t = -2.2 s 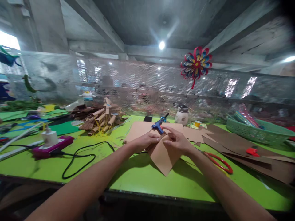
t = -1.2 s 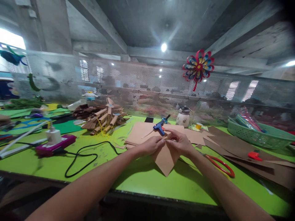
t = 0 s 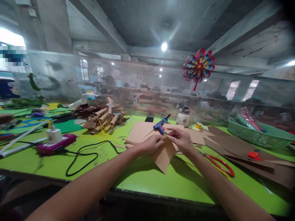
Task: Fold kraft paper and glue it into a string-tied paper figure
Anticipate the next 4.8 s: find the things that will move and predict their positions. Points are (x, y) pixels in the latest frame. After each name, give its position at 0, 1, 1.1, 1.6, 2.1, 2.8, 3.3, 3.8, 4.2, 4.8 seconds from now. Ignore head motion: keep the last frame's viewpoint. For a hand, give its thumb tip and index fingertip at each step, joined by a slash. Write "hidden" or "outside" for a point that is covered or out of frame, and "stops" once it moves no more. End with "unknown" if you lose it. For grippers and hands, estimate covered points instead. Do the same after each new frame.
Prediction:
tan kraft paper sheet: (164, 155) (166, 161) (166, 160) (168, 154) (169, 155) (169, 157) (168, 156) (167, 159) (169, 158) (170, 157)
left hand: (165, 142)/(163, 146) (169, 149)/(167, 151) (168, 147)/(165, 151) (169, 146)/(165, 150) (166, 141)/(167, 147) (166, 142)/(169, 143) (167, 140)/(168, 142) (166, 141)/(168, 145) (167, 142)/(166, 147) unknown
right hand: (168, 137)/(166, 129) (170, 138)/(168, 141) (171, 138)/(170, 141) (172, 135)/(173, 140) (172, 135)/(172, 139) (172, 136)/(168, 134) (169, 144)/(167, 144) (167, 146)/(164, 145) (167, 145)/(164, 145) (169, 144)/(165, 143)

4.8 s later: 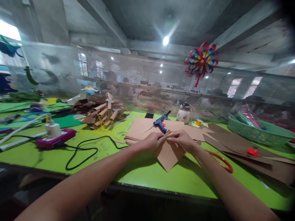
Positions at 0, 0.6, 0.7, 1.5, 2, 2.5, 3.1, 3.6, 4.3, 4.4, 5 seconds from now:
tan kraft paper sheet: (169, 153) (169, 152) (169, 151) (169, 152) (169, 153) (169, 154) (173, 151) (173, 148) (174, 145) (173, 145) (168, 150)
right hand: (168, 140)/(165, 139) (171, 135)/(169, 136) (171, 135)/(170, 136) (169, 135)/(168, 137) (170, 135)/(169, 137) (167, 137)/(167, 137) (173, 133)/(175, 136) (174, 133)/(175, 135) (178, 129)/(178, 132) (175, 130)/(177, 133) (169, 133)/(170, 135)

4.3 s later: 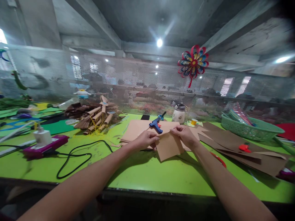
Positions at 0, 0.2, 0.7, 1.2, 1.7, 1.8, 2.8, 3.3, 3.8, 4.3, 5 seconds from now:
tan kraft paper sheet: (169, 146) (168, 146) (163, 151) (166, 149) (167, 149) (167, 151) (161, 151) (162, 150) (161, 153) (164, 151) (167, 146)
left hand: (162, 139)/(159, 144) (161, 141)/(159, 144) (163, 138)/(158, 144) (162, 138)/(157, 144) (162, 138)/(158, 144) (161, 139)/(159, 144) (158, 139)/(156, 144) (159, 136)/(156, 142) (158, 135)/(155, 145) (162, 137)/(163, 142) (159, 136)/(163, 131)
right hand: (172, 131)/(173, 133) (170, 131)/(172, 134) (163, 134)/(165, 137) (165, 133)/(168, 135) (168, 132)/(166, 136) (170, 132)/(165, 137) (166, 137)/(163, 136) (165, 137)/(162, 136) (163, 140)/(162, 138) (164, 137)/(162, 135) (166, 131)/(164, 134)

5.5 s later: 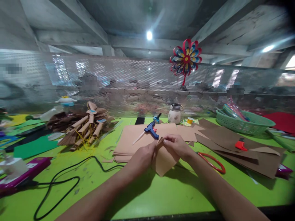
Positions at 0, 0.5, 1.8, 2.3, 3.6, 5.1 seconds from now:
tan kraft paper sheet: (165, 158) (167, 152) (165, 163) (164, 161) (167, 166) (166, 168)
right hand: (163, 142)/(161, 144) (166, 140)/(163, 142) (161, 142)/(162, 146) (162, 145)/(160, 147) stops

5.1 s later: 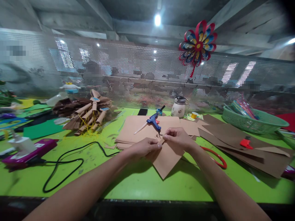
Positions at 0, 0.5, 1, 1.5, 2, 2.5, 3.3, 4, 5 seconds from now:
tan kraft paper sheet: (166, 157) (166, 157) (167, 156) (167, 156) (172, 154) (171, 154) (174, 149) (172, 145) (166, 150)
left hand: (164, 146)/(158, 152) (164, 147)/(156, 151) (165, 147)/(158, 153) (164, 149)/(158, 153) (165, 152)/(163, 154) (163, 150)/(158, 155) (163, 148)/(161, 154) (161, 146)/(162, 139) (160, 144)/(156, 148)
right hand: (164, 137)/(165, 139) (164, 137)/(165, 139) (165, 137)/(166, 138) (165, 137)/(166, 138) (170, 135)/(170, 136) (170, 135)/(170, 136) (172, 132)/(172, 133) (171, 129)/(173, 129) (166, 133)/(166, 135)

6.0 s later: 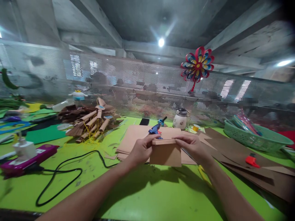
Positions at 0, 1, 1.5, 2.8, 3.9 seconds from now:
tan kraft paper sheet: (165, 152) (167, 152) (164, 149) (162, 155) (162, 164)
left hand: (157, 146)/(161, 139) (160, 150)/(166, 142) (163, 146)/(161, 141) (161, 145)/(158, 146) (164, 154)/(163, 157)
right hand: (177, 142)/(172, 140) (178, 141)/(176, 138) (179, 143)/(175, 138) (176, 146)/(171, 142) (165, 154)/(162, 155)

